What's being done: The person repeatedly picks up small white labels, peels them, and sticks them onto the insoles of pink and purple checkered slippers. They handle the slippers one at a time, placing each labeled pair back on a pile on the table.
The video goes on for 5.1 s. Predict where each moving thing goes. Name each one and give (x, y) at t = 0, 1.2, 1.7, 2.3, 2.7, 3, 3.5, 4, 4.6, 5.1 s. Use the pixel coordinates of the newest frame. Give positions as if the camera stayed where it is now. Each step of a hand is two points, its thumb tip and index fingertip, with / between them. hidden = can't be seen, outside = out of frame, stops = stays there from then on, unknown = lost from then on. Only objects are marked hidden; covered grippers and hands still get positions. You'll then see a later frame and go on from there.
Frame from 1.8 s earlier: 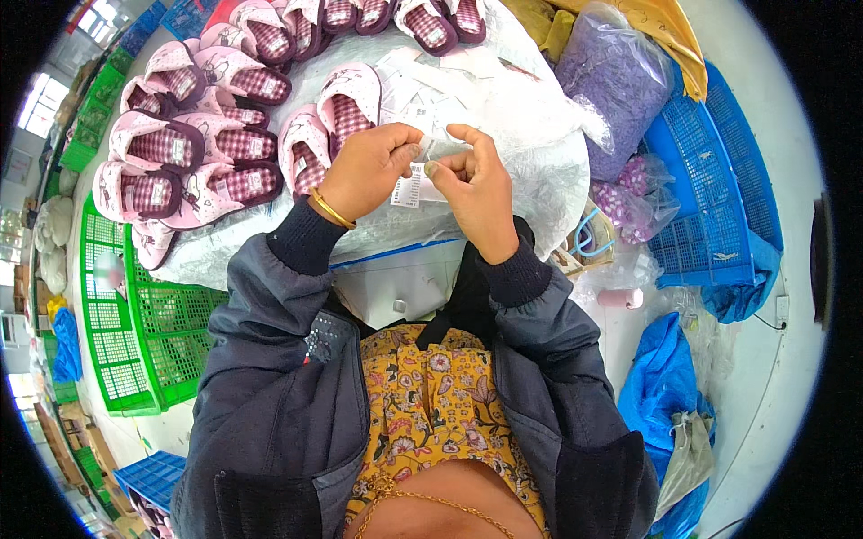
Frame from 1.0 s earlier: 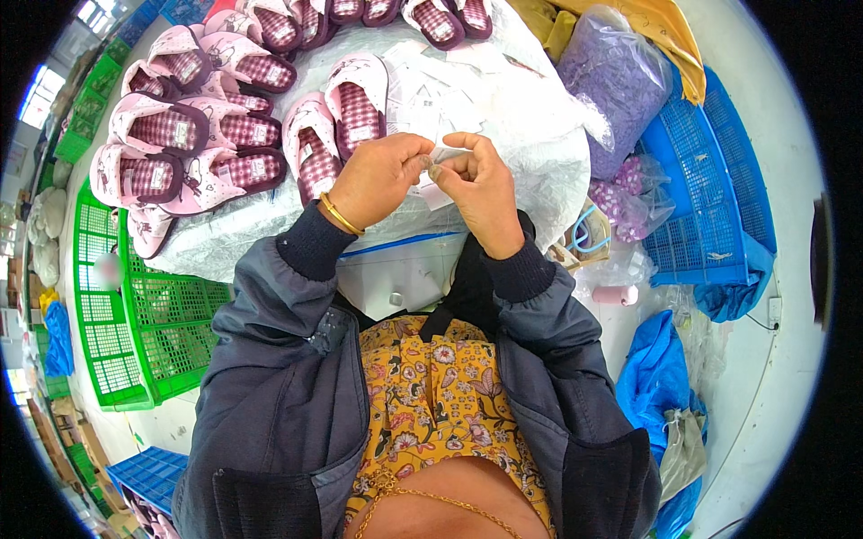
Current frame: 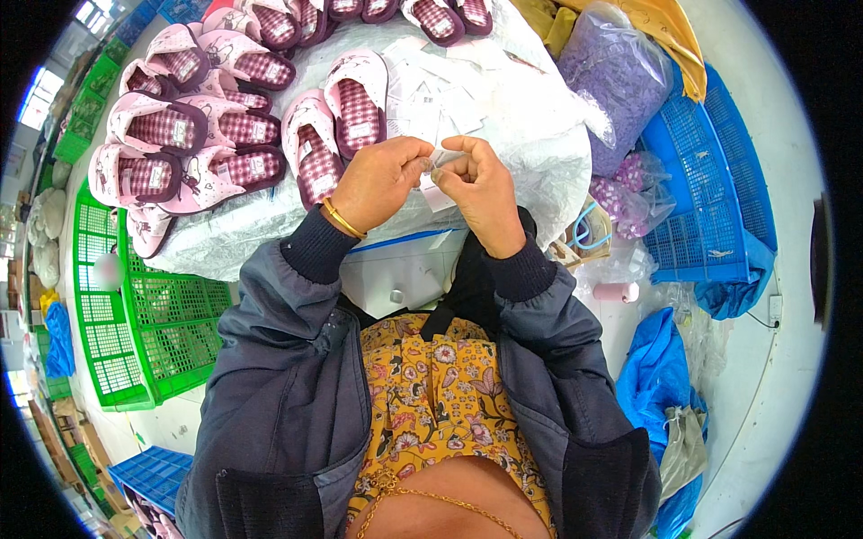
pair of pink checkered slippers: (336, 120) (336, 120) (336, 120) (336, 144) (336, 141) (332, 139) (338, 126) (330, 119) (279, 60) (382, 89)
bunch of white and pink tags: (437, 190) (421, 219) (450, 216) (453, 260) (442, 258) hidden hidden hidden hidden hidden
left hand: (423, 164)/(427, 152) (413, 197)/(415, 199) (397, 130)/(396, 119) (364, 80)/(355, 57) (351, 74)/(350, 62) (358, 71)/(356, 64) (324, 136)/(344, 87) (298, 107)/(308, 91) (253, 43)/(267, 31) (356, 74)/(359, 62)
right hand: (436, 173)/(445, 149) (448, 223)/(454, 202) (444, 235)/(445, 233) (456, 240)/(457, 236) (461, 233)/(459, 232) stops

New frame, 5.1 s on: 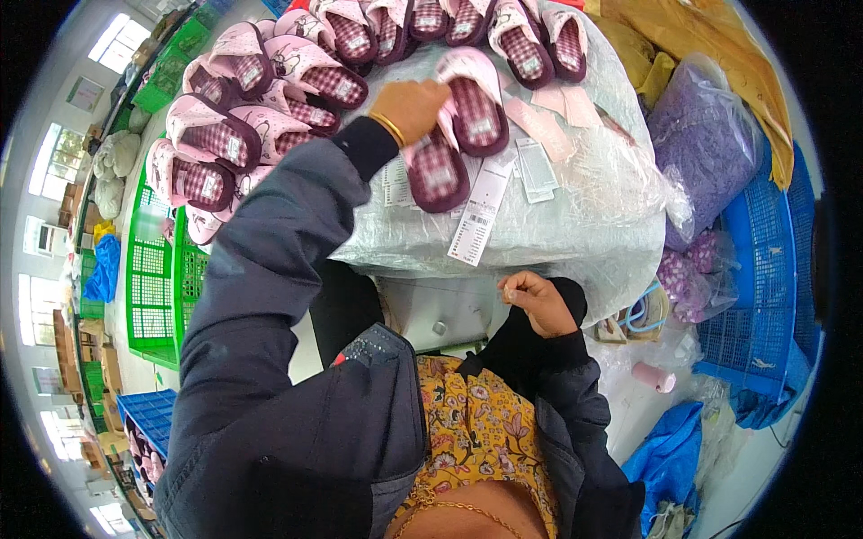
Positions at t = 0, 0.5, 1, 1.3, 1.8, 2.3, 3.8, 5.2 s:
pair of pink checkered slippers: (456, 128) (450, 134) (450, 134) (450, 134) (450, 134) (450, 134) (450, 134) (420, 195)
bunch of white and pink tags: hidden hidden (488, 314) (425, 329) (413, 308) (410, 310) (441, 300) (440, 279)
small white label: hidden (373, 124) (366, 133) (416, 218) (421, 251) (433, 289) hidden hidden
left hand: (430, 107)/(435, 92) (371, 134)/(373, 109) (367, 123)/(364, 122) (401, 222)/(411, 201) (403, 257)/(419, 241) (408, 265)/(410, 260) (399, 176)/(419, 153) (418, 154)/(428, 153)
right hand: (509, 295)/(508, 293) (507, 293)/(507, 293) (496, 311)/(496, 308) (432, 272)/(442, 237) (416, 265)/(430, 239) (432, 281)/(443, 260) (428, 209)/(431, 201) (435, 169)/(448, 161)

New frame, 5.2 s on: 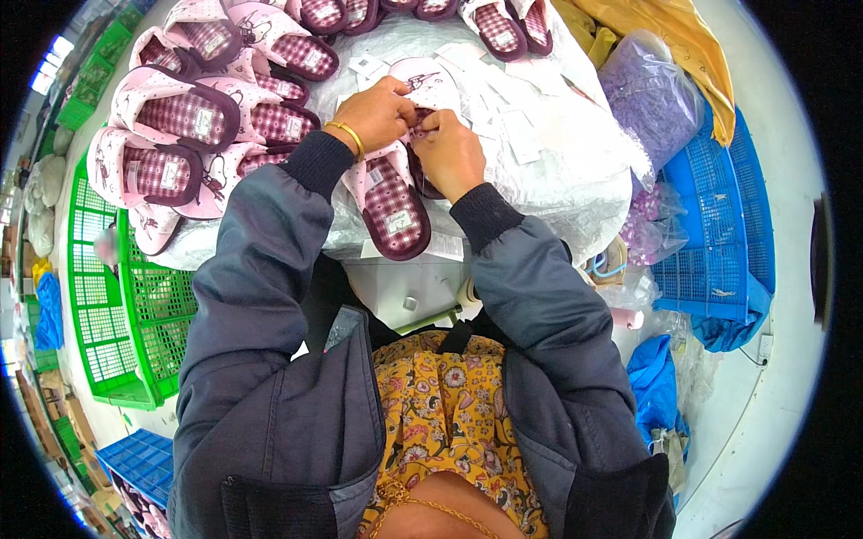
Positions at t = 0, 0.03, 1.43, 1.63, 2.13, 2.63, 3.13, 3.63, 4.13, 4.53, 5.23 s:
pair of pink checkered slippers: (405, 164) (405, 164) (413, 164) (406, 162) (406, 158) (406, 159) (414, 163) (402, 135) stops
bunch of white and pink tags: (434, 248) (434, 248) (475, 223) (450, 258) (445, 255) (488, 215) (454, 243) (456, 247) (446, 193) (442, 204) (445, 211)
left hand: (399, 123)/(408, 122) (400, 123)/(408, 121) (394, 158)/(396, 153) (383, 178)/(395, 168) (390, 178)/(401, 164) (396, 169)/(403, 163) (388, 152)/(391, 150) (384, 154)/(382, 151) (389, 141)/(388, 138) (400, 128)/(406, 134) (435, 172)/(442, 169)
right hand: (420, 137)/(431, 129) (419, 137)/(431, 129) (448, 127)/(444, 122) (421, 178)/(421, 158) (421, 184)/(419, 164) (415, 178)/(417, 163) (456, 251)/(471, 226) (479, 239)/(475, 223) (476, 188)/(478, 155) (464, 199)/(463, 191) (461, 183)/(460, 173)

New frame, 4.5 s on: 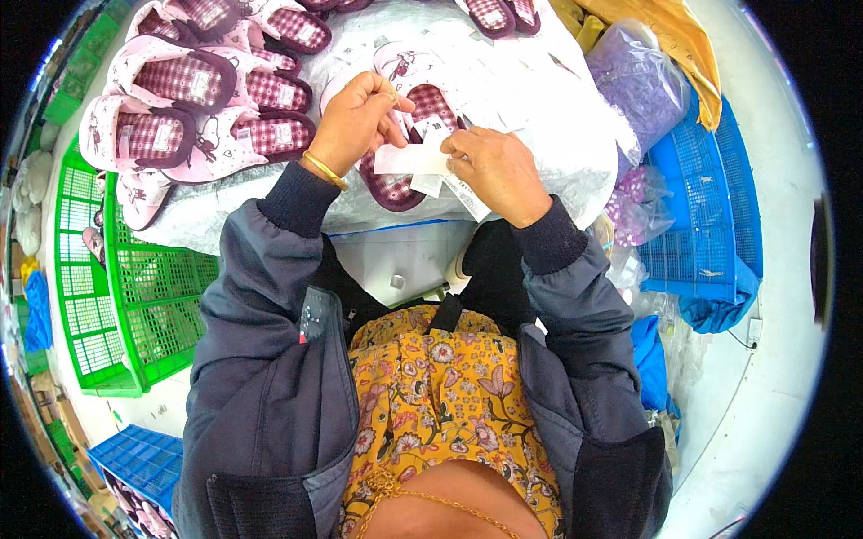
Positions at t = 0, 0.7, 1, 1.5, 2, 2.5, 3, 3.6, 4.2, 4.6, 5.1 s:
pair of pink checkered slippers: (409, 119) (409, 119) (409, 119) (409, 119) (409, 119) (376, 111) hidden hidden hidden hidden hidden
pair of pink checkered slippers: (156, 104) (156, 104) (156, 104) (156, 104) (156, 104) (156, 104) (156, 104) (147, 109) (365, 95) (365, 110) (385, 112)
bunch of white and pink tags: (431, 167) (435, 173) (434, 172) (433, 173) (435, 161) (421, 154) outside hidden hidden hidden hidden
left hand: (391, 92)/(397, 99) (424, 136)/(431, 133) (428, 139)/(431, 134) (431, 142)/(425, 140) (409, 131)/(406, 121) (334, 124)/(329, 122) (340, 131)/(334, 124) (359, 149)/(348, 131) (323, 169)/(319, 165) (334, 161)/(330, 152) (320, 154)/(319, 147)
right hand: (453, 162)/(452, 155) (451, 146)/(450, 135) (450, 143)/(454, 121) (447, 142)/(452, 123) (440, 146)/(451, 120) (401, 106)/(404, 83) unknown

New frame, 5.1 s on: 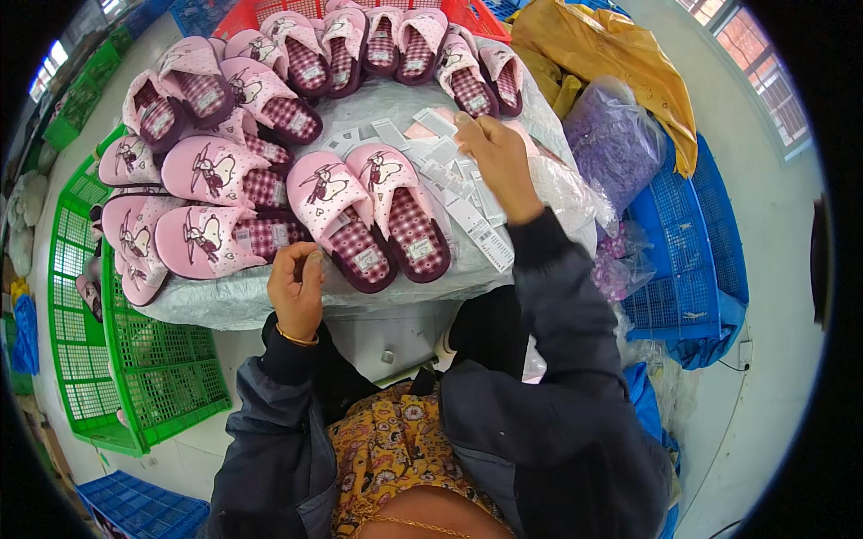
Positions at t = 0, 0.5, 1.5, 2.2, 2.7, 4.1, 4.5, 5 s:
pale pink paper tag: (442, 127) (457, 129) (452, 141) (482, 159) (542, 227) (544, 230) (563, 267) (562, 290)
left hand: (314, 256)/(312, 249) (309, 255)/(308, 247) (416, 120)/(415, 127) (461, 132)/(458, 145) (521, 194)/(521, 202) (526, 202)/(526, 207) (533, 255)/(528, 255) (531, 286)/(532, 276)
right hand: (460, 134)/(465, 149) (466, 153)/(477, 127) (455, 134)/(462, 140) (519, 206)/(520, 203) (523, 270)/(526, 258) (483, 377)/(480, 371) (547, 286)/(558, 257) (540, 291)/(544, 278)

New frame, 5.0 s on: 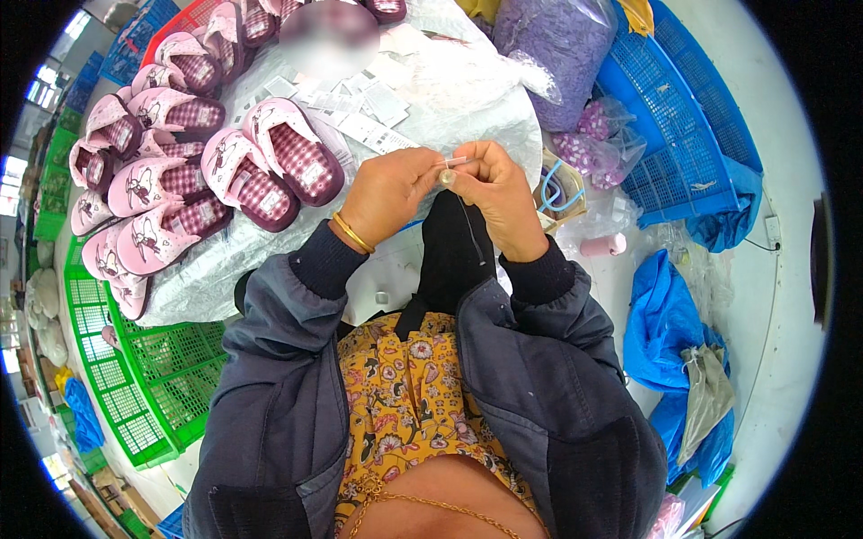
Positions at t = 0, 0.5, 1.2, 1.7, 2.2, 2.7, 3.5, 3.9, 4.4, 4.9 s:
long white barcode label: (376, 136) (376, 136) (376, 136) (379, 163) (403, 192) (389, 240) (389, 241) (397, 244) (397, 255) (389, 218)
pale pink paper tag: (456, 162) hidden hidden hidden hidden hidden (420, 246) (418, 247) (416, 261) hidden
left hand: (439, 173)/(440, 162) (426, 189)/(427, 194) (389, 181)/(386, 170) (390, 174)/(396, 176) (403, 219)/(407, 202) (401, 239)/(400, 221) (397, 221)/(397, 220) (402, 229)/(400, 226) (399, 232)/(397, 232) (396, 218)/(392, 216)
right hand: (448, 174)/(454, 159) (437, 204)/(446, 193) (428, 170)/(427, 169) (423, 193)/(422, 191) (430, 202)/(431, 193) (417, 225)/(417, 214) (420, 224)/(422, 207) (418, 222)/(420, 214) (412, 242)/(412, 237) (408, 228)/(408, 215)

